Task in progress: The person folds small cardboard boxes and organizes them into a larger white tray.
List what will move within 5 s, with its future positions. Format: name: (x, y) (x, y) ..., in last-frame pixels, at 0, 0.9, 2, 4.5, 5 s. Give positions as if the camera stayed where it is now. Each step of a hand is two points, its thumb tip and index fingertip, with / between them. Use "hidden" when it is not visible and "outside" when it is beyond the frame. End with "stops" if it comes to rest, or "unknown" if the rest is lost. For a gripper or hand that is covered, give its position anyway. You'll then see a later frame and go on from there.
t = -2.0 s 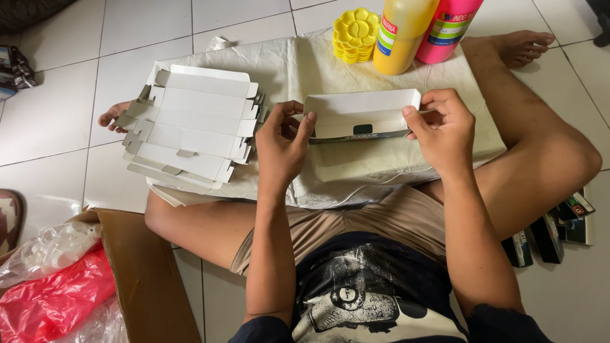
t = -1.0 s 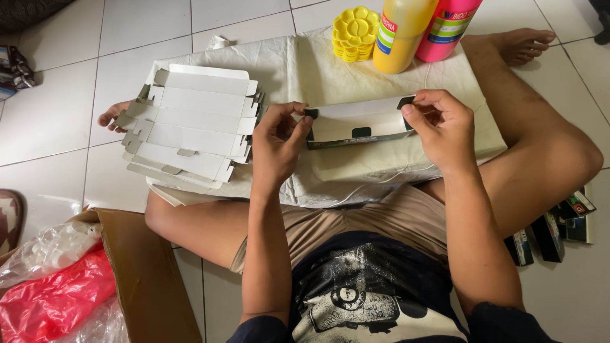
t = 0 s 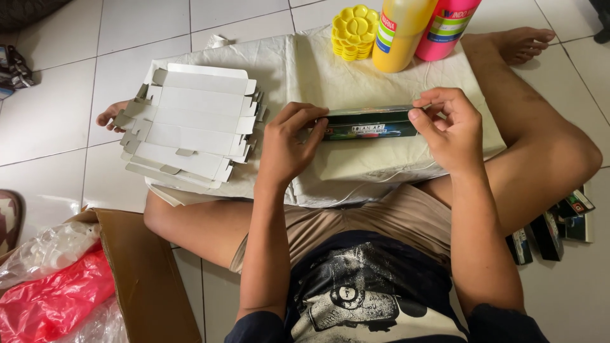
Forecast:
left hand: (323, 119)/(327, 108) (333, 129)/(335, 125) (331, 119)/(313, 96) (314, 134)/(315, 134) (317, 142)/(318, 137)
right hand: (412, 110)/(424, 98) (404, 118)/(402, 115) (404, 119)/(407, 105) unknown

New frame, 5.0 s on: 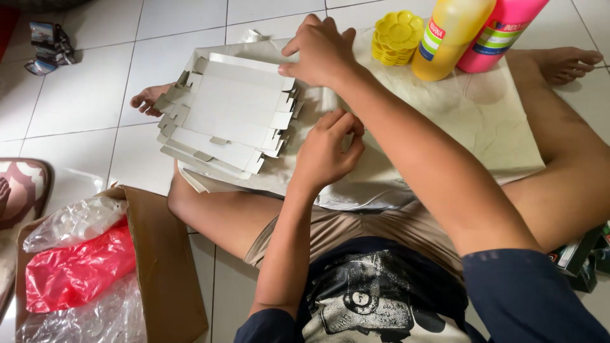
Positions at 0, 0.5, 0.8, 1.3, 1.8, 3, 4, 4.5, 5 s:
flat cardboard box blank, dark green with white inside: (236, 102) (230, 82) (283, 38) (400, 112) (399, 124) (388, 134) (384, 126) stops
left hand: (354, 143)/(356, 138) (351, 142)/(355, 138) (358, 138)/(355, 134) (357, 136)/(354, 112) (351, 114)/(341, 88) (376, 173)/(376, 167) (372, 184)/(379, 164) (363, 188)/(371, 167) (366, 190)/(374, 168)
right hand: (280, 75)/(286, 58) (266, 35)/(273, 42) outside/(430, 15) (438, 87)/(440, 85) (526, 102)/(465, 86) (407, 178)/(407, 174) (384, 184)/(388, 162) (385, 188)/(390, 167) (419, 175)/(425, 166)

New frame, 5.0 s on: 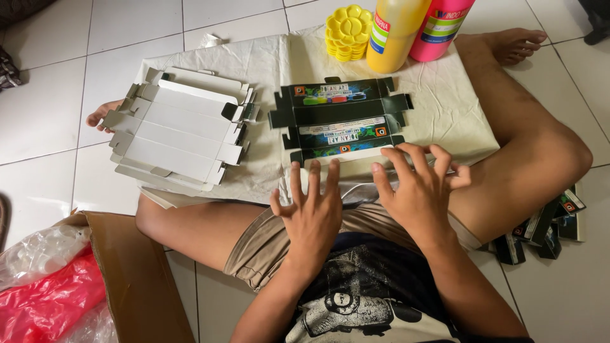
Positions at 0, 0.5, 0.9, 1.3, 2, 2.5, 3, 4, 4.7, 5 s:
flat cardboard box blank, dark green with white inside: (340, 119) (326, 150) (313, 137) stops
left hand: (330, 186)/(334, 164) (370, 190)/(365, 166) (355, 133)/(335, 90) (346, 125)/(336, 97) (341, 120)/(335, 95) (342, 121)/(330, 93) stops
right hand: (380, 166)/(384, 157) (354, 132)/(351, 114) (346, 103)/(343, 94) (339, 102)/(340, 102) (359, 142)/(360, 149) (353, 116)/(355, 124) (342, 98)/(347, 106) (358, 115)/(360, 122) (345, 106)/(350, 115) (357, 122)/(360, 133)

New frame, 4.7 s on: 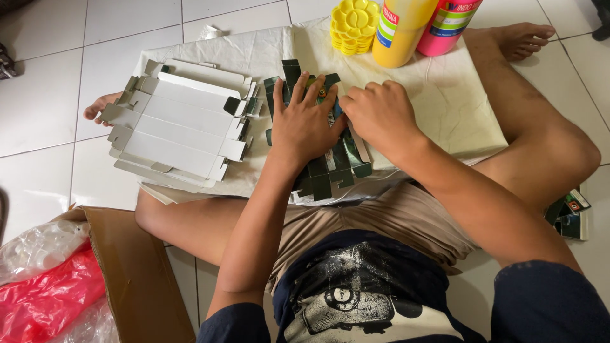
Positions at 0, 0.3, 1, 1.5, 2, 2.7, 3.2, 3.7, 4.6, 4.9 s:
flat cardboard box blank, dark green with white inside: (316, 133) (317, 134) (317, 133) (317, 133) (316, 135) (317, 134) (335, 139) (345, 130) (354, 139) (345, 149)
left hand: (345, 115)/(335, 90) (345, 117)/(335, 91) (349, 117)/(336, 92) (347, 116)/(335, 90) (349, 115)/(336, 89) (348, 117)/(335, 91) (361, 148)/(367, 128) (346, 184)/(338, 158) (356, 182)/(356, 169) (358, 162)/(352, 153)
right hand: (352, 103)/(356, 112) (364, 120)/(367, 130) (372, 156)/(376, 168) (363, 103)/(370, 110) (345, 84)/(345, 86) (367, 140)/(369, 146) (380, 127)/(370, 116) (387, 161)/(388, 157) (370, 159)/(375, 151) (367, 137)/(359, 135)

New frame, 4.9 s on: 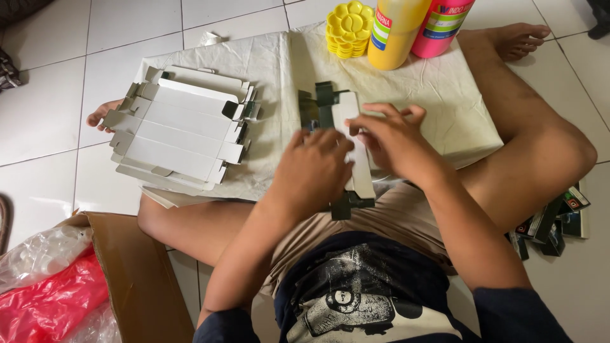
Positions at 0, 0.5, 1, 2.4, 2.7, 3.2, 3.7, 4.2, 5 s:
flat cardboard box blank, dark green with white inside: (341, 150) (333, 143) (333, 143) (355, 120) (357, 124) (363, 121) (362, 115) (350, 138) (346, 137)
left hand: (354, 162)/(348, 153) (352, 142)/(333, 118) (354, 140)/(332, 118) (348, 163)/(329, 115) (320, 155)/(323, 142) (324, 143)/(326, 99) (320, 131)/(320, 93) (330, 153)/(315, 134) (355, 147)/(340, 104)
right hand: (363, 138)/(355, 135) (343, 92)/(348, 90) (354, 107)/(359, 122) (378, 146)/(386, 113) (388, 156)/(401, 145) (404, 134)/(409, 102) (390, 116)/(395, 91) (363, 142)/(366, 130) (347, 89)/(352, 90)

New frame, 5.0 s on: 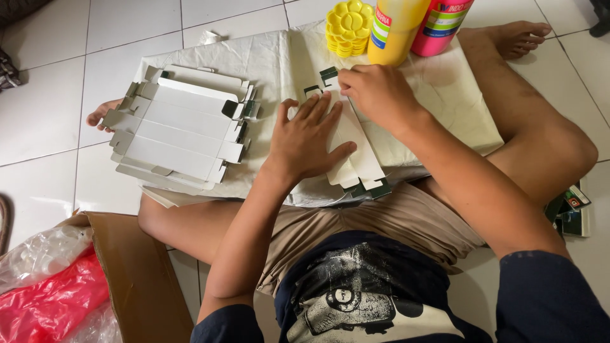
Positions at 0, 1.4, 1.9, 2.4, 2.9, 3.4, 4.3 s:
flat cardboard box blank, dark green with white inside: (346, 136) (345, 133) (345, 133) (345, 132) (345, 132) (345, 132) (367, 127)
left hand: (355, 146)/(340, 103) (352, 137)/(337, 105) (351, 137)/(338, 104) (353, 137)/(336, 100) (352, 135)/(337, 103) (352, 137)/(340, 107) (345, 160)/(334, 122)
right hand: (347, 88)/(351, 89) (374, 136)/(384, 149) (383, 158)/(392, 169) (352, 87)/(347, 88) (369, 135)/(372, 145) (381, 153)/(379, 155) (381, 145)/(408, 89)

